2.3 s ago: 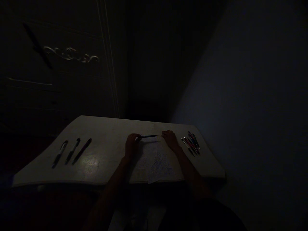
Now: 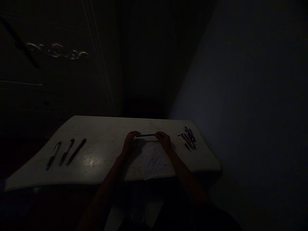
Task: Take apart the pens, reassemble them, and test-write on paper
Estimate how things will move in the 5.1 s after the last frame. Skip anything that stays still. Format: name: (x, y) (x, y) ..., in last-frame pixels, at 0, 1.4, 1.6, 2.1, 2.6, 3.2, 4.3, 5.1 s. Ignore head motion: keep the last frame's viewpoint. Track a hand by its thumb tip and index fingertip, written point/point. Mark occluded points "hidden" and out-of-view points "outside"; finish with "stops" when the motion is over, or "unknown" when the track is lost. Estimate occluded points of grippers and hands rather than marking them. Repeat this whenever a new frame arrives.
dark blue pen: (146, 135) (147, 137) (146, 137) (147, 137) (147, 136) (148, 137) hidden (127, 136)

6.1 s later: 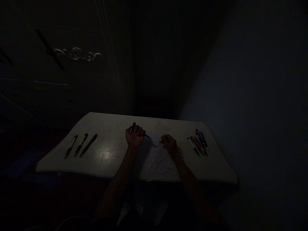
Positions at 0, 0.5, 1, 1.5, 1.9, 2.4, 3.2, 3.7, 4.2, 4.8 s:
dark blue pen: (141, 133) (142, 134) (141, 138) (141, 138) (149, 142) (163, 143) (150, 133) stops
left hand: (131, 126)/(135, 124) (131, 128)/(135, 126) (131, 130)/(133, 128) (131, 128)/(138, 126) (146, 134)/(149, 131) (142, 142)/(142, 134) (144, 148)/(141, 140) (144, 149)/(142, 143) (144, 151)/(142, 148) (145, 150)/(142, 148)
right hand: (162, 137)/(162, 139) (163, 136)/(163, 138) (164, 136)/(163, 138) (165, 136)/(164, 137) (147, 146)/(147, 143) (155, 143)/(158, 142) (144, 134)/(145, 135) stops

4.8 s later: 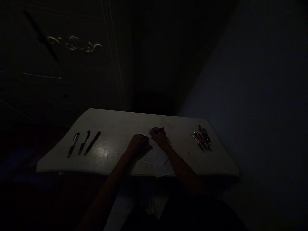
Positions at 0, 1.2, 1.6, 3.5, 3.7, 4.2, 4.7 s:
dark blue pen: (157, 130) (156, 132) (163, 129) (199, 142) (206, 149) (184, 150) (179, 149)
right hand: (151, 130)/(151, 131) (150, 133)/(150, 133) (155, 131)/(155, 132) (183, 138)/(185, 128) (193, 134)/(189, 132) (169, 141)/(168, 140) (167, 141)/(166, 142)

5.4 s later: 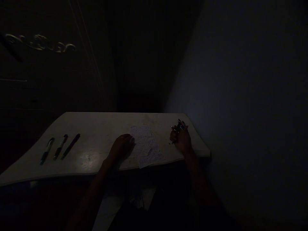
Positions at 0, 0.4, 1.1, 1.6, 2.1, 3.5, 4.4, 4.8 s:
dark blue pen: (178, 134) (186, 138) (189, 131) stops
dark red pen: (71, 146) (71, 146) (71, 146) (69, 147) (78, 139) (143, 142) stops
left hand: (133, 142)/(133, 139) (133, 143)/(133, 141) (98, 143)/(97, 140) (66, 151)/(62, 153) (85, 143)/(90, 143) (142, 145)/(142, 143) (138, 144)/(139, 142) (137, 144)/(139, 142)
right hand: (183, 126)/(175, 130) (194, 125)/(185, 138) (188, 132)/(184, 129) (187, 138)/(183, 132) unknown

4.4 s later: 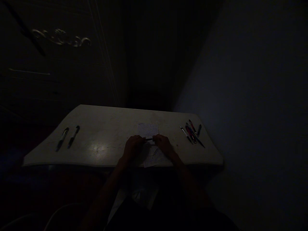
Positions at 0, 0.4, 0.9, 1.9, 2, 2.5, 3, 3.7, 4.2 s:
left hand: (145, 142)/(146, 140) (144, 142)/(146, 140) (143, 141)/(144, 140) (141, 140)/(145, 138) (142, 141)/(146, 137) (143, 142)/(144, 138) (142, 140)/(142, 134) (143, 140)/(142, 138) (140, 138)/(140, 142)
right hand: (153, 136)/(153, 141) (153, 139)/(153, 137) (158, 137)/(157, 138) (164, 134)/(162, 131) (159, 137)/(157, 133) (155, 140)/(152, 140) (156, 140)/(153, 138) (157, 140)/(155, 138) (156, 142)/(155, 141)

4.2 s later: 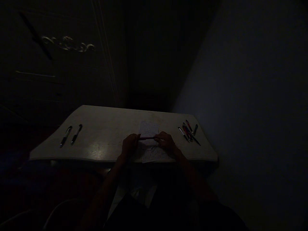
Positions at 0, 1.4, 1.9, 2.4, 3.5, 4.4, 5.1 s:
left hand: (139, 136)/(139, 139) (140, 137)/(140, 141) (143, 139)/(143, 139) (143, 139)/(142, 134) (143, 139)/(142, 140) (139, 137)/(140, 136) (136, 138)/(139, 137)
right hand: (154, 139)/(153, 138) (157, 141)/(155, 140) (157, 140)/(156, 139) (157, 140)/(155, 139) (158, 140)/(157, 139) (166, 138)/(165, 136) (166, 136)/(164, 135)

